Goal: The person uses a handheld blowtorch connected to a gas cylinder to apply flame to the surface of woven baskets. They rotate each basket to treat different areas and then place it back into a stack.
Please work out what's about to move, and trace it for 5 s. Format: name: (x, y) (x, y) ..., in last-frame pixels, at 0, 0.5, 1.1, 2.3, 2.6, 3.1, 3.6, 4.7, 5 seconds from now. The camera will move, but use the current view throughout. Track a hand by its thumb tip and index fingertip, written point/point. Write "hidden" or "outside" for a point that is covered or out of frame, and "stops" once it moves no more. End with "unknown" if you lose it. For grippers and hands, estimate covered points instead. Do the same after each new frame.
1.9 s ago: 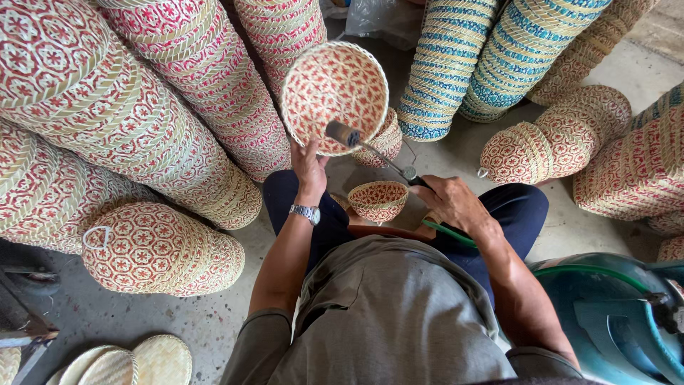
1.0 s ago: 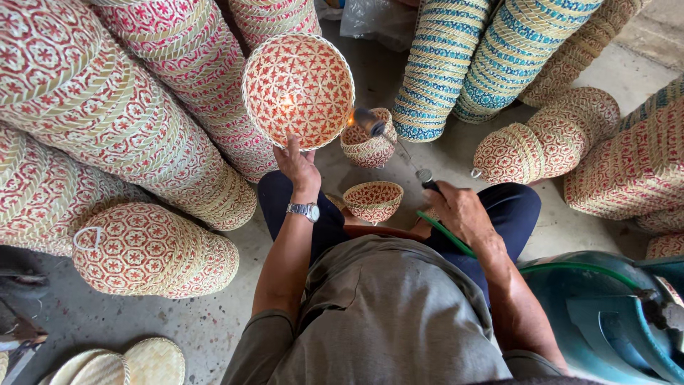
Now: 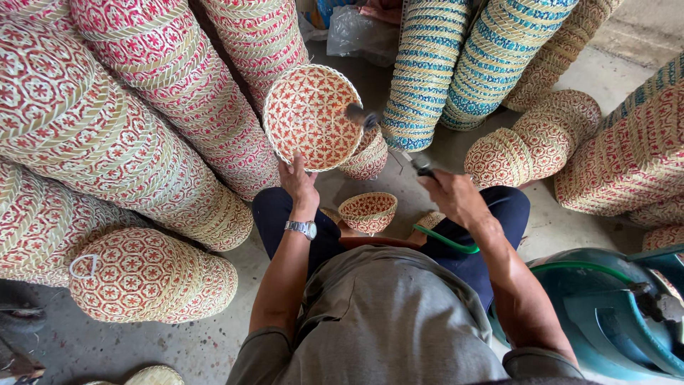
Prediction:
gas blowtorch with green hose: (408, 156) (427, 150) (424, 147) (375, 154) (429, 162) (445, 134) (446, 136) (437, 139) (446, 133)
red-patterned woven bowl basket: (314, 118) (318, 120) (327, 138) (356, 130) (331, 131) (280, 138) outside (115, 267) (100, 284)
left hand: (297, 153)/(286, 150) (290, 145)/(289, 142) (296, 145)/(294, 142) (314, 147)/(317, 144) (308, 166)/(306, 164) (280, 189)/(277, 171) (25, 338)/outside (130, 263)/(44, 291) (117, 264)/(43, 298)
right hand: (422, 182)/(432, 190) (440, 169)/(449, 191) (438, 163)/(447, 187) (396, 179)/(405, 179) (442, 185)/(448, 199) (457, 162)/(454, 181) (458, 162)/(457, 178) (449, 168)/(450, 184) (455, 160)/(454, 182)

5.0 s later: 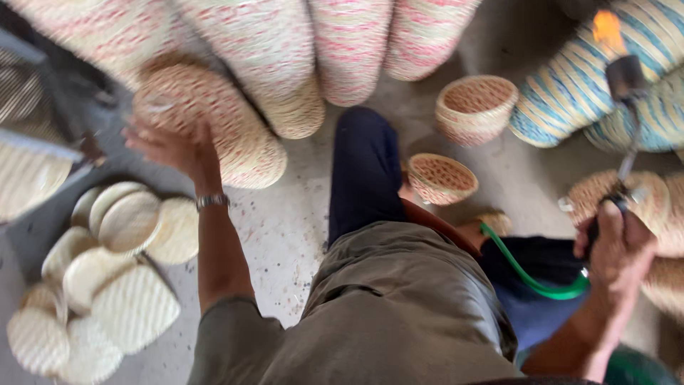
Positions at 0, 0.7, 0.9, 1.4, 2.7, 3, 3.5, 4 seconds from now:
gas blowtorch with green hose: (626, 169) (630, 192) (630, 188) (613, 190) (527, 203) (552, 207) (581, 190) (563, 200)
red-patterned woven bowl basket: (441, 179) (441, 179) (436, 171) (449, 147) (427, 46) (435, 38) (438, 56) (435, 55)
left hand: (204, 121)/(136, 121) (436, 199)/(444, 173) (424, 197)/(435, 182) (454, 130)/(444, 133) (362, 62)/(389, 45) (363, 50)/(388, 37) (382, 26)/(394, 43) (385, 35)/(401, 42)
right hand: (612, 205)/(588, 227) (604, 216)/(595, 212) (601, 215)/(592, 212) (603, 211)/(579, 213) (539, 242)/(530, 261) (555, 243)/(542, 261) (585, 227)/(570, 251) (568, 233)/(562, 259)

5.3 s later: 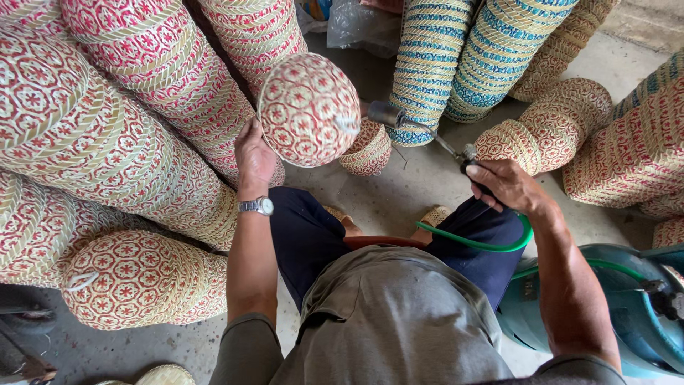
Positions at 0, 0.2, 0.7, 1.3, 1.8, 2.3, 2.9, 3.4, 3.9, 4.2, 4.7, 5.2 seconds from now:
gas blowtorch with green hose: (449, 149) (446, 134) (430, 137) (433, 123) (411, 113) (431, 114) (429, 118) (383, 167) (395, 171) (390, 164) (408, 180) (417, 158)
red-patterned woven bowl basket: (309, 110) (319, 117) (280, 104) (292, 102) (321, 112) (367, 134) (390, 188) (338, 112) (285, 99) (294, 107) (283, 102) (303, 108)
left hand: (254, 119)/(261, 113) (279, 121)/(286, 116) (306, 144)/(308, 125) (309, 165)/(314, 154) (333, 171)/(339, 162) (392, 191)/(401, 171) (346, 179)/(344, 181) (317, 155)/(312, 143) (290, 152)/(266, 142) (305, 161)/(279, 150) (297, 153)/(275, 144) (302, 159)/(286, 148)
right hand: (471, 168)/(475, 191) (464, 156)/(470, 178) (447, 162)/(461, 177) (446, 146)/(461, 162) (427, 139)/(439, 150) (417, 147)/(429, 149) (435, 154)/(447, 152) (398, 191)/(405, 185) (407, 201)/(418, 199) (401, 190)/(410, 189) (420, 204)/(427, 204) (429, 185)/(437, 194)

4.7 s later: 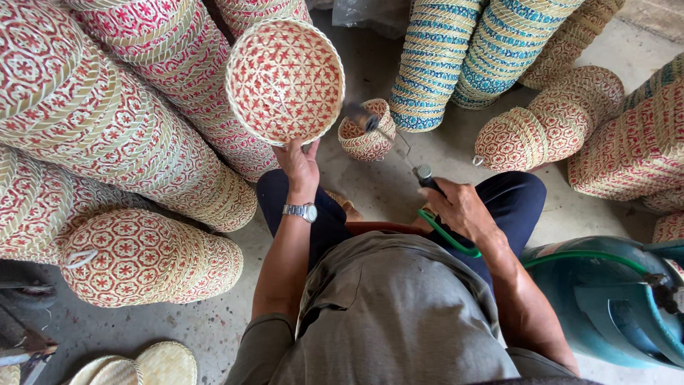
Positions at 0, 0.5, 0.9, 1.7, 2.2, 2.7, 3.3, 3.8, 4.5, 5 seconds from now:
gas blowtorch with green hose: (413, 166) (423, 143) (417, 118) (389, 142) (435, 130) (453, 155) (443, 143) (448, 118) (463, 106) (467, 108)
red-patterned woven bowl basket: (285, 82) (305, 89) (328, 97) (359, 102) (342, 100) (291, 117) (279, 118) (248, 98) outside (101, 242)
left hand: (300, 136)/(277, 126) (304, 142)/(288, 130) (313, 139)/(306, 130) (323, 128)/(325, 123) (308, 127)/(309, 118) (241, 115)/(242, 109) (253, 123)/(261, 122) (277, 145)/(270, 132) (18, 296)/outside (110, 301)/(84, 271)
right hand: (424, 191)/(431, 191) (434, 171)/(442, 181) (432, 149)/(438, 156) (407, 171)/(412, 172) (440, 163)/(446, 180) (470, 179)/(475, 202) (466, 159)/(474, 181) (467, 148)/(462, 164) (477, 141)/(472, 147) (480, 142)/(476, 147)

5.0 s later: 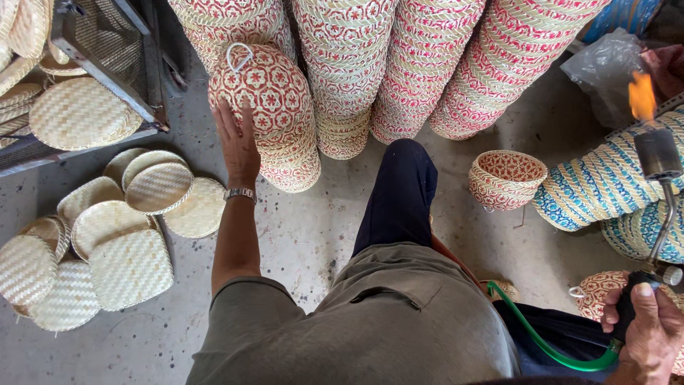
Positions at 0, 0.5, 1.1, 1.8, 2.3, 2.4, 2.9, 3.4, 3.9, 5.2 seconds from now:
gas blowtorch with green hose: (657, 248) (647, 237) (627, 220) (645, 240) (663, 238) (659, 235) (636, 202) (625, 196) (599, 201) (604, 250)
red-patterned woven bowl basket: (256, 91) (259, 97) (264, 97) (266, 101) (242, 102) stops
red-patterned woven bowl basket: (510, 172) (510, 172) (510, 172) (510, 172) (510, 172) (510, 172) (515, 161) (492, 176) (484, 207) (513, 215)
nested red-patterned woven baskets: (504, 197) (504, 197) (504, 197) (504, 197) (504, 197) (504, 197) (524, 178) (508, 194) (517, 225) (547, 291)
left hand: (239, 137)/(246, 104) (269, 96)/(208, 72) (296, 93)/(233, 53) (289, 100)/(232, 82) (413, 126)/(396, 89) (450, 136)/(449, 98) (499, 196)/(506, 172) (490, 200)/(490, 194) (493, 221)/(488, 223) (535, 209)/(517, 218)
right hand: (639, 287)/(625, 286) (631, 279)/(618, 281) (615, 268)/(607, 264) (623, 259)/(617, 259) (634, 279)/(611, 287) (637, 269)/(614, 271) (624, 221)/(609, 229) (607, 216)/(601, 227) (576, 220)/(579, 233) (555, 252)/(568, 271)

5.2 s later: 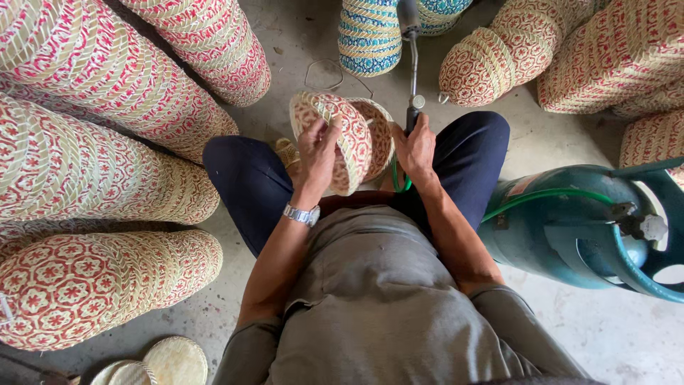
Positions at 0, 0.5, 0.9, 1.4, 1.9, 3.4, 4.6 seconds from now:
gas blowtorch with green hose: (414, 88) (395, 110) (386, 120) (383, 135) (395, 121) (366, 97) (394, 118)
red-patterned woven bowl basket: (331, 141) (250, 86) (221, 97) (201, 69) (200, 76) (257, 72) (209, 71)
left hand: (337, 122)/(338, 138) (207, 96)/(216, 89) (141, 97)/(160, 112) (126, 109)/(143, 79) (109, 102)/(131, 78) (217, 92)/(224, 81) (161, 114)/(168, 103)
right hand: (392, 123)/(413, 124) (412, 138)/(424, 148) (408, 146)/(422, 157) (405, 166)/(420, 175) (417, 149)/(432, 163) (395, 134)/(409, 139) (420, 144)/(436, 160)

